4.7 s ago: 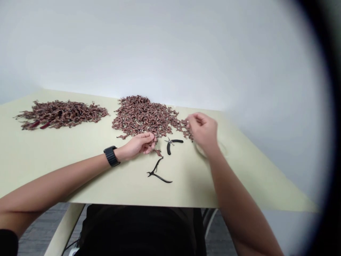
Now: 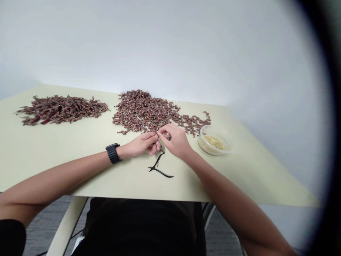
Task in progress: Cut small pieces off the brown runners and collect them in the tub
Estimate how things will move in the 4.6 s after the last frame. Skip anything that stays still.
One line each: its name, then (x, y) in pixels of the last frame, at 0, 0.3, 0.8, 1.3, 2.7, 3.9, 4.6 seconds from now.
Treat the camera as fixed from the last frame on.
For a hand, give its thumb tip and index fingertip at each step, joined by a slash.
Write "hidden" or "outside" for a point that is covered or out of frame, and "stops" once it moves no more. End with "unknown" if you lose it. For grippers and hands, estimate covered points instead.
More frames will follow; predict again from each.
left hand: (161, 136)/(159, 146) (161, 136)/(159, 147) (159, 140)/(155, 146) (161, 139)/(158, 146) (160, 139)/(157, 145) (161, 141)/(155, 146) (156, 134)/(155, 136)
right hand: (161, 134)/(160, 136) (161, 135)/(160, 137) (157, 135)/(158, 138) (161, 136)/(160, 137) (160, 137)/(162, 142) (159, 136)/(161, 139) (170, 146)/(179, 148)

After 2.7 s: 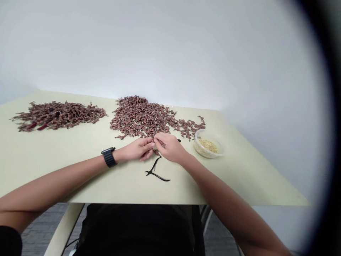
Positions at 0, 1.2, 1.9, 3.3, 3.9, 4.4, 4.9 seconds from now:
black-handled pliers with silver jaws: hidden hidden (167, 143) (155, 137) (157, 136) (160, 135) (158, 138)
small brown runner piece: (153, 142) (154, 142) (153, 139) (154, 140) (153, 140) (150, 137) (148, 137)
left hand: (156, 143)/(154, 149) (158, 145)/(152, 150) (153, 139)/(152, 141) (155, 138)/(149, 148) (155, 137)/(151, 148) (146, 129)/(153, 134) (146, 133)/(139, 139)
right hand: (157, 141)/(159, 146) (155, 140)/(158, 144) (167, 150)/(176, 152) (151, 149)/(157, 130) (155, 139)/(158, 130) (158, 138)/(163, 140) (158, 144)/(157, 139)

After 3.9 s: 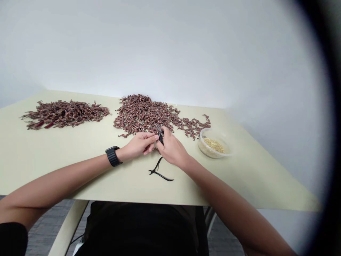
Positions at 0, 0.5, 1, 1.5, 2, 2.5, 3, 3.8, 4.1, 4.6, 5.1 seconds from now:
small brown runner piece: (157, 139) (153, 136) (151, 136) (148, 138) (148, 139) (148, 139) (152, 135) stops
left hand: (158, 136)/(154, 147) (149, 128)/(156, 132) (149, 132)/(142, 138) (147, 133)/(154, 138) (147, 135)/(155, 138) (147, 135)/(154, 138) (151, 130)/(160, 129) stops
right hand: (158, 138)/(162, 128) (162, 137)/(167, 139) (161, 143)/(160, 138) (161, 146)/(157, 138) (160, 147)/(156, 140) (160, 146)/(158, 143) (161, 140)/(160, 138) stops

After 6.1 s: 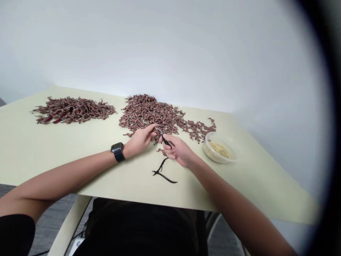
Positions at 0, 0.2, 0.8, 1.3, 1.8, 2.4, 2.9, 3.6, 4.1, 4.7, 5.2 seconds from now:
left hand: (155, 134)/(160, 127) (156, 133)/(159, 125) (155, 128)/(153, 134) (156, 129)/(155, 136) (156, 131)/(160, 128) (156, 128)/(155, 135) (157, 131)/(161, 135) (154, 133)/(157, 123) (158, 130)/(158, 131) (158, 132)/(155, 130) (158, 130)/(158, 132)
right hand: (164, 136)/(163, 142) (166, 134)/(162, 142) (167, 140)/(167, 132) (167, 140)/(166, 135) (166, 136)/(163, 142) (166, 141)/(166, 133) (163, 140)/(163, 140) (164, 135)/(160, 142) (165, 140)/(165, 136) (163, 137)/(162, 140) (166, 137)/(168, 137)

